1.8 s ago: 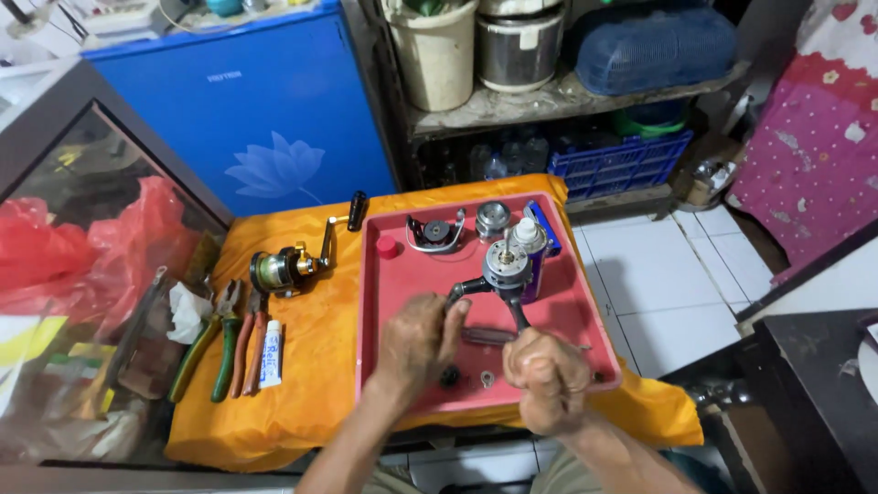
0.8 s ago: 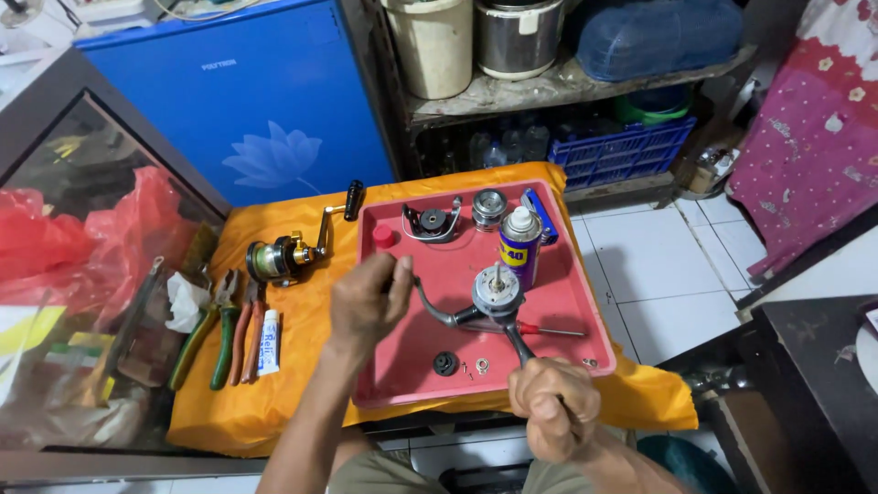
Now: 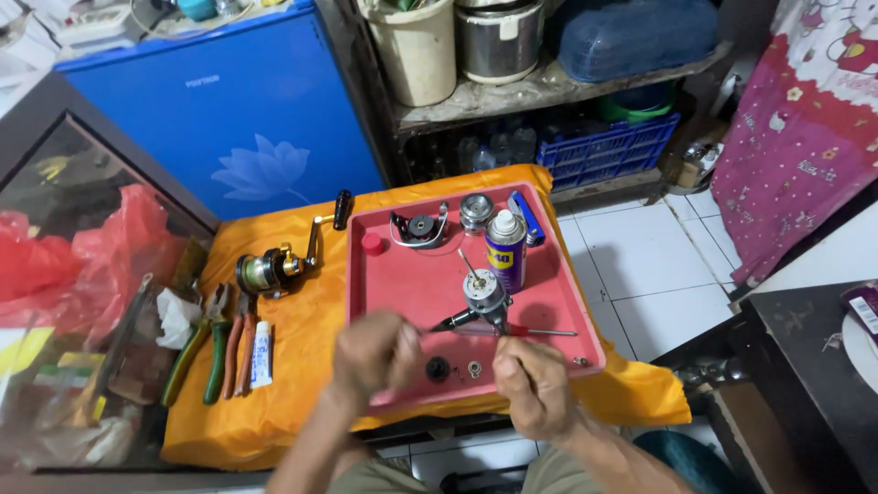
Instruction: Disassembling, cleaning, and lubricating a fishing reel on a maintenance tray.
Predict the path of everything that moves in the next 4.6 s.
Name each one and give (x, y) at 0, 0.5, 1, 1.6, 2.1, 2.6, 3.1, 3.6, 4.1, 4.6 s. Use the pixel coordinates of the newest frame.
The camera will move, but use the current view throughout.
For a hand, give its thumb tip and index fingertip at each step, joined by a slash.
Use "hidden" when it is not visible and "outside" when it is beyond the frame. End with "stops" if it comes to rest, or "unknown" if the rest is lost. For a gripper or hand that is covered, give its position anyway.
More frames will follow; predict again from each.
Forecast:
dark grey spinning reel body with crank handle: (484, 299) (485, 298) (517, 285) (497, 298) (500, 294) (505, 292) (504, 290) (515, 287) (503, 292) (500, 305)
left hand: (412, 329)/(405, 349) (414, 310)/(398, 341) (432, 352)/(423, 355) (411, 343)/(400, 366) (418, 343)/(404, 373) (419, 341)/(408, 373) (421, 344)/(411, 371) (423, 340)/(413, 371) (419, 345)/(409, 374) (414, 321)/(405, 355)
right hand: (509, 356)/(509, 386) (505, 352)/(506, 376) (543, 336)/(534, 359) (526, 348)/(523, 377) (522, 351)/(521, 380) (517, 355)/(522, 384) (533, 354)/(530, 383) (543, 357)/(536, 383) (520, 358)/(516, 387) (528, 372)/(522, 403)

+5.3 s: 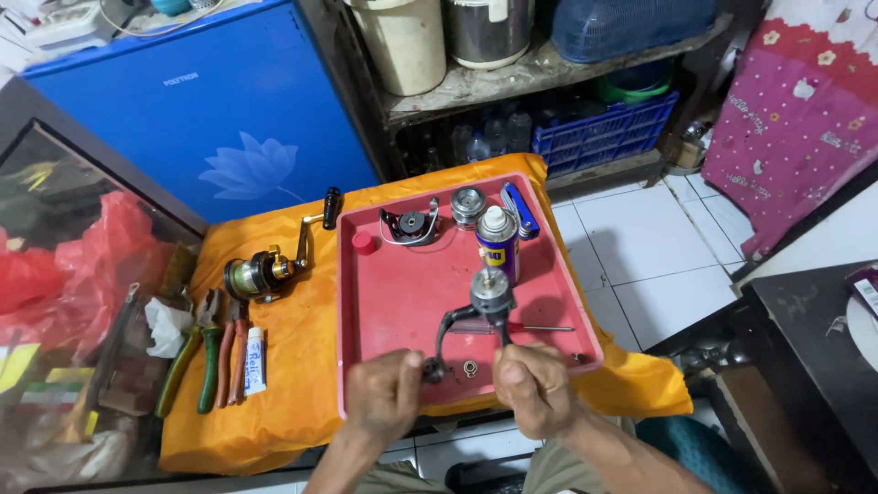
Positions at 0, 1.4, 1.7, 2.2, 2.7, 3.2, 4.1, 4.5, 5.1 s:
dark grey spinning reel body with crank handle: (491, 299) (479, 323) (488, 305) (498, 300) (498, 302) (510, 307) (519, 291) (500, 311) (519, 296)
left hand: (411, 357)/(403, 387) (379, 301)/(368, 339) (423, 363)/(405, 399) (434, 354)/(414, 386) (435, 367)/(420, 398) (439, 371)/(426, 395) (438, 356)/(421, 382) (418, 314)/(407, 345) (437, 340)/(419, 370)
right hand: (510, 375)/(516, 403) (534, 416)/(531, 433) (524, 373)/(531, 402) (535, 356)/(538, 390) (523, 362)/(524, 395) (542, 370)/(536, 404) (556, 370)/(552, 402) (564, 388)/(547, 421) (576, 363)/(563, 398)

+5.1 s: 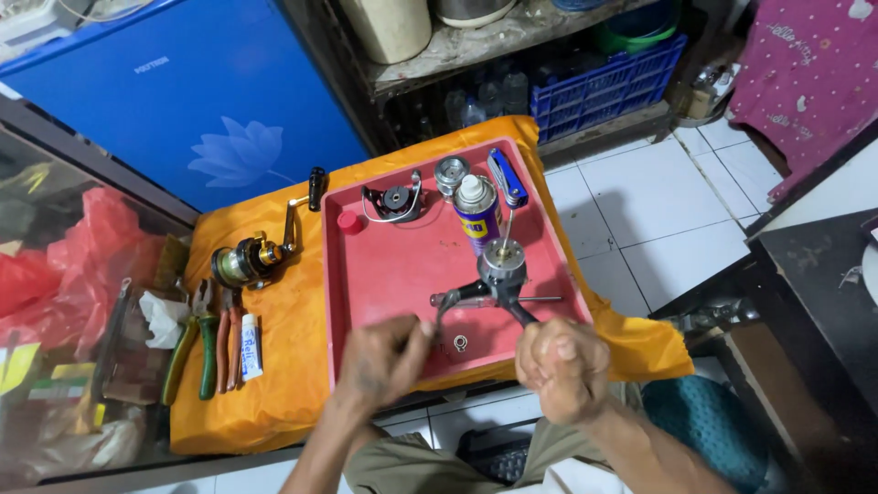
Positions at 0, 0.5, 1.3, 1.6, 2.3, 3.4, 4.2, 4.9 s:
dark grey spinning reel body with crank handle: (502, 273) (497, 286) (482, 312) (489, 296) (474, 329) (484, 325) (479, 335) (470, 339)
left hand: (424, 322)/(408, 353) (410, 312)/(392, 350) (406, 308)/(391, 350) (415, 362)/(400, 397) (394, 295)/(383, 339) (410, 319)/(395, 364) (389, 288)/(384, 334) (357, 284)/(354, 334)
right hand: (558, 341)/(549, 376) (555, 363)/(543, 395) (503, 445)/(509, 436) (504, 418)/(510, 418) (498, 472)/(503, 457) (500, 471)/(507, 453) (501, 484)/(507, 465) (489, 483)/(501, 470)

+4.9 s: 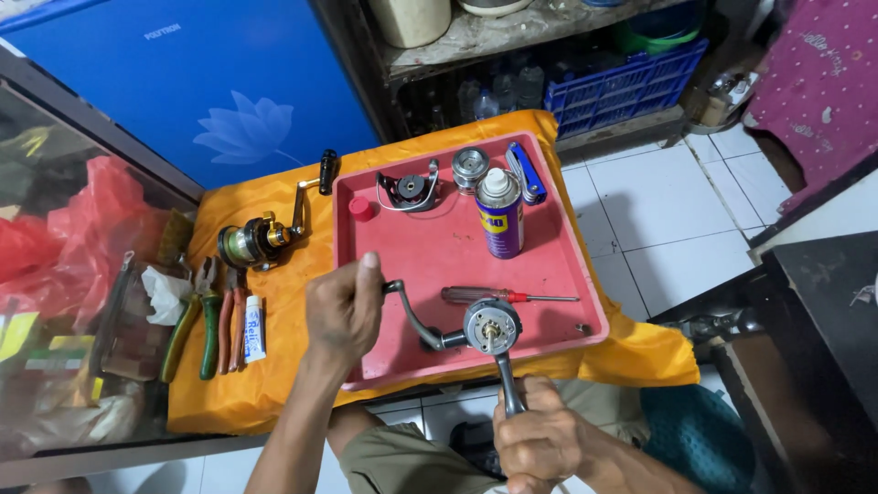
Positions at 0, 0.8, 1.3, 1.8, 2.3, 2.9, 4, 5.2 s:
dark grey spinning reel body with crank handle: (490, 331) (491, 336) (488, 319) (512, 289) (516, 304) (486, 321) (504, 296) (507, 287)
left hand: (375, 268)/(368, 318) (381, 279)/(371, 318) (377, 318)/(373, 352) (431, 348)/(411, 384) (418, 307)/(403, 347) (382, 288)/(369, 335) (438, 373)/(409, 399) (413, 320)/(396, 353)
right hand: (508, 478)/(516, 465) (511, 475)/(525, 475) (505, 444)/(513, 445) (536, 404)/(533, 416) (572, 443)/(549, 450) (547, 427)/(536, 445) (546, 390)/(537, 413) (623, 323)/(597, 364)

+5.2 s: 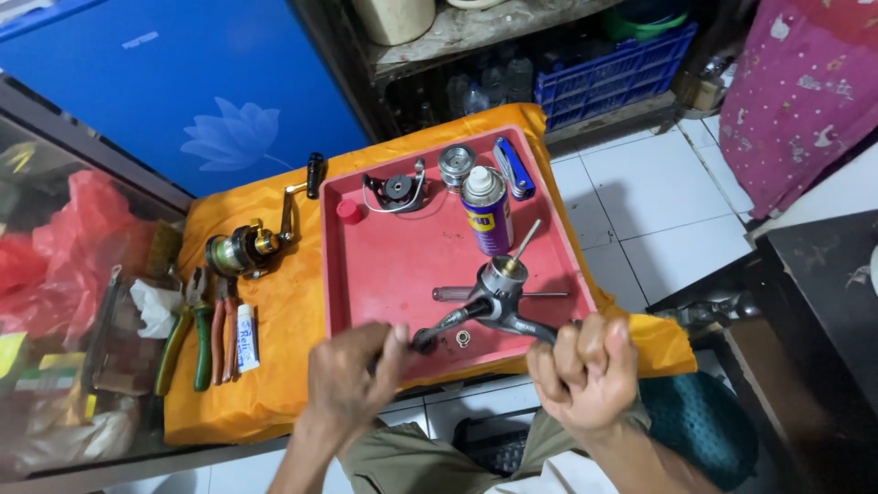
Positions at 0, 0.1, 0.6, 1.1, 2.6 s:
dark grey spinning reel body with crank handle: (497, 295) (489, 295) (458, 329) (469, 309) (491, 326)
left hand: (403, 332)/(388, 365) (428, 365)/(405, 395) (385, 286)/(365, 330) (480, 412)/(447, 428) (390, 331)/(362, 373)
right hand: (615, 329)/(590, 371) (609, 307)/(589, 354) (576, 317)/(569, 366) (599, 297)/(586, 348) (604, 384)/(588, 416)

